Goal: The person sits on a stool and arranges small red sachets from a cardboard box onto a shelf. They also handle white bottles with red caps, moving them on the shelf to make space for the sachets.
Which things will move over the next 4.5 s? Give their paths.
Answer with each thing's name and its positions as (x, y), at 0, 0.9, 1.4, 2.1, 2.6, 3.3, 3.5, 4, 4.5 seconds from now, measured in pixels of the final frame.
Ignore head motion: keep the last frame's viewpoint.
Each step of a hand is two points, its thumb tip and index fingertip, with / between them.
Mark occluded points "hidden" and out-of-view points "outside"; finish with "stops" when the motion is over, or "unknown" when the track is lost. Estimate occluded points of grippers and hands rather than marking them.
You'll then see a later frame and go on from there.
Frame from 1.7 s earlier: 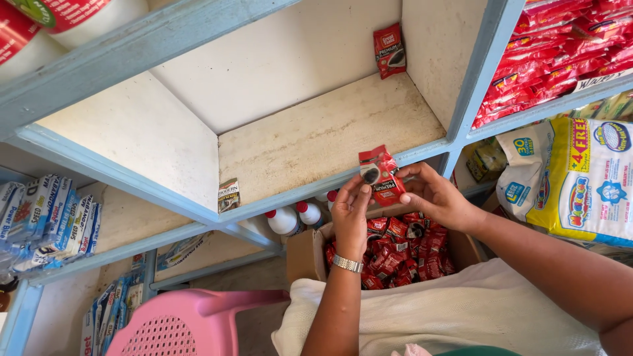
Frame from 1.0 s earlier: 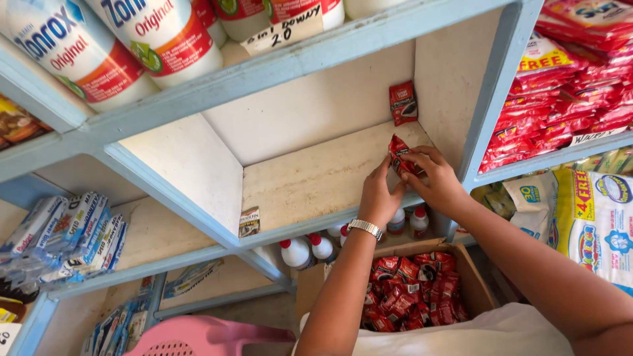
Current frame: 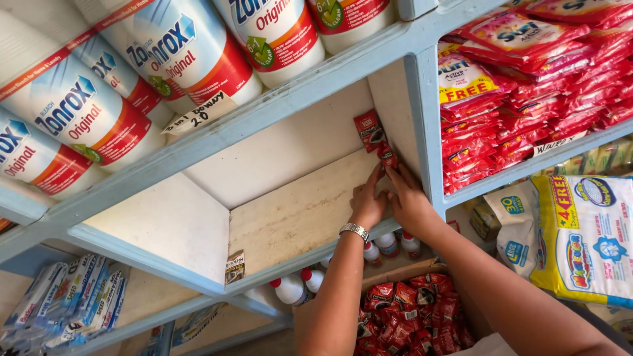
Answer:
small red coffee sachet: (388, 157) (389, 151) (390, 148) (398, 148) (395, 150) stops
small red coffee sachet: (370, 130) (370, 130) (370, 130) (369, 133) (381, 169) (384, 169) (384, 167) stops
left hand: (386, 194)/(379, 164) (387, 197)/(382, 168) (369, 153)/(358, 134) (360, 149)/(352, 145) (361, 183)/(357, 172) (374, 192)/(363, 170) (380, 196)/(366, 168) (380, 193)/(360, 162) (384, 192)/(373, 161)

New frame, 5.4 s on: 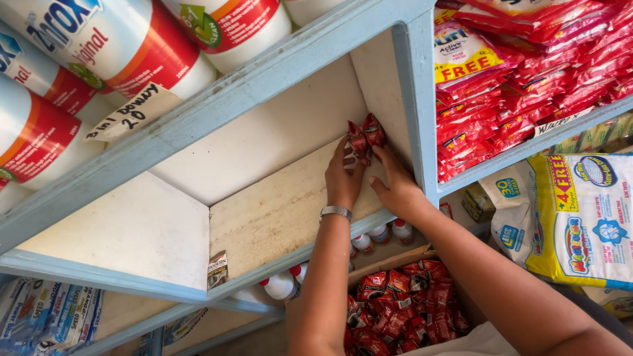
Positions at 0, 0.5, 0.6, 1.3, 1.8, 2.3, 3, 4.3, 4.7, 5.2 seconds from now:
left hand: (362, 161)/(346, 134) (369, 168)/(344, 137) (368, 167)/(342, 137) (367, 174)/(342, 136) (367, 173)/(345, 135) (367, 174)/(345, 134) (368, 175)/(343, 138) (359, 236)/(360, 226) (356, 254)/(355, 242) (369, 285)/(373, 271)
right hand: (370, 180)/(375, 145) (369, 174)/(376, 139) (369, 173)/(379, 137) (368, 172)/(377, 140) (368, 173)/(375, 139) (367, 174)/(374, 141) (365, 173)/(373, 140) (357, 197)/(356, 179) (389, 238)/(377, 228) (405, 288)/(388, 266)

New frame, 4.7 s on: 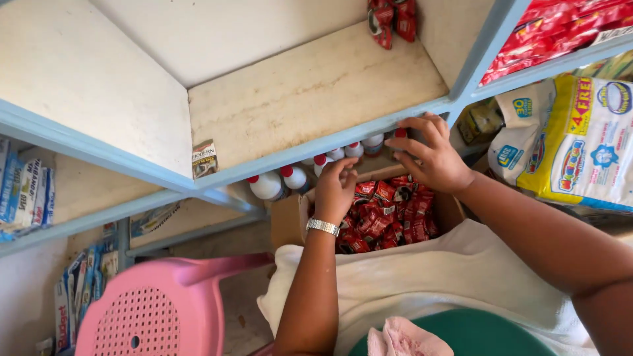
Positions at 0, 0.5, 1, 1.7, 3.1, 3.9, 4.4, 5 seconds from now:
small red coffee sachet: hidden hidden hidden (371, 184) (381, 158) (375, 130) (377, 112) (384, 90)
left hand: (353, 174)/(354, 161) (355, 207)/(360, 195) (354, 212)/(355, 208) (358, 180)/(351, 180) (368, 178)/(360, 178) (387, 163)/(374, 158) (378, 137)/(368, 126) (383, 110)/(366, 99)
right hand: (399, 156)/(390, 143) (392, 211)/(377, 190) (395, 214)/(384, 202) (390, 176)/(383, 171) (401, 139)/(401, 128) (395, 164)/(392, 119) (400, 150)/(393, 117) (398, 142)/(401, 100)

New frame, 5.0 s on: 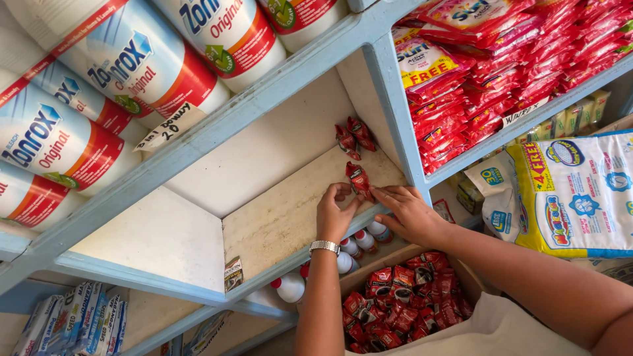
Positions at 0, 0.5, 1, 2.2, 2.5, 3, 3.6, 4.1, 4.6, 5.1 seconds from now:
small red coffee sachet: (359, 182) (350, 167) (351, 161) (342, 151) (340, 149) (338, 146) stops
left hand: (363, 197)/(350, 190) (356, 191)/(343, 170) (347, 180)/(336, 165) (341, 168)/(335, 157) (340, 168)/(332, 155) (341, 167)/(335, 159) (339, 167)/(331, 148) (339, 165)/(326, 143) stops
right hand: (377, 219)/(372, 187) (361, 182)/(360, 163) (358, 168)/(361, 150) (355, 173)/(355, 163) (356, 176)/(350, 161) (359, 174)/(340, 164) (360, 180)/(341, 155) (359, 182)/(343, 155) (359, 184)/(342, 157) (350, 181)/(345, 165)

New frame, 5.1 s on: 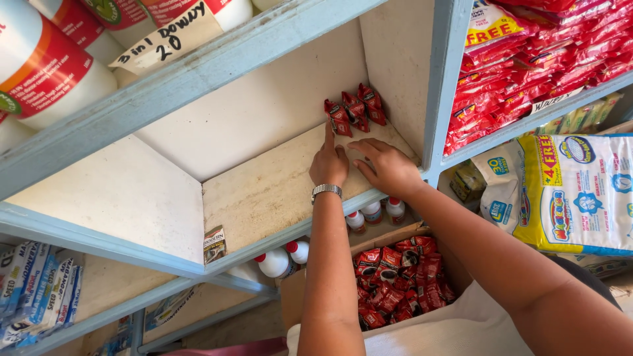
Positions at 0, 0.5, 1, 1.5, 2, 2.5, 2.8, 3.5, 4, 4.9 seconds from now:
small red coffee sachet: hidden hidden hidden hidden hidden (366, 244) (372, 233) (374, 233) (362, 223) (360, 220)
left hand: (338, 147)/(326, 120) (342, 154)/(325, 132) (371, 210)/(343, 182) (375, 275)/(359, 255) (387, 287)/(367, 266) (376, 248)/(360, 244) (360, 242)/(353, 229) (373, 245)/(366, 229) (363, 239)/(357, 233) (358, 238)/(342, 222)
right hand: (355, 164)/(352, 144) (359, 183)/(356, 166) (368, 207)/(349, 175) (387, 270)/(363, 249) (384, 271)/(381, 270) (384, 239)/(372, 231) (389, 224)/(379, 219) (383, 221)/(376, 217) (369, 235)/(368, 212) (372, 232)/(372, 221)

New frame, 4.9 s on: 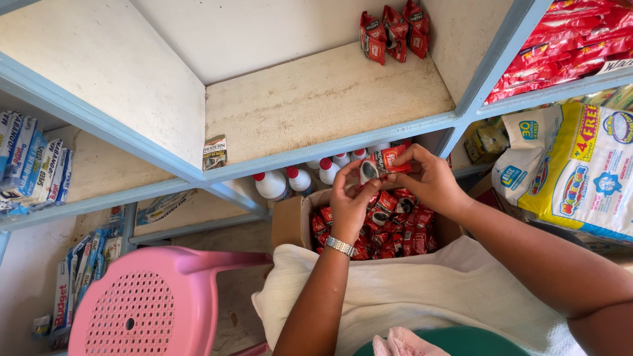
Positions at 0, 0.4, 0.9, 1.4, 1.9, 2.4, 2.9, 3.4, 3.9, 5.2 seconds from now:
small red coffee sachet: (384, 163) (370, 163) (375, 163) (374, 163) (382, 131) (374, 95) (361, 70) (356, 62) (352, 51) (353, 44)
left hand: (377, 182)/(362, 162) (346, 173)/(342, 158) (347, 175)/(339, 157) (343, 172)/(341, 165) (380, 165)/(371, 144) (368, 126)/(361, 97) (359, 105)/(349, 69) (366, 94)/(345, 76) (349, 84)/(345, 65) (349, 89)/(343, 61)
right hand: (395, 178)/(397, 166) (395, 180)/(392, 175) (415, 169)/(403, 166) (406, 166)/(408, 161) (411, 149)/(412, 139) (389, 113)/(394, 105) (376, 96)/(375, 84) (370, 97)/(365, 82) (372, 98)/(357, 70) (372, 100)/(357, 65)

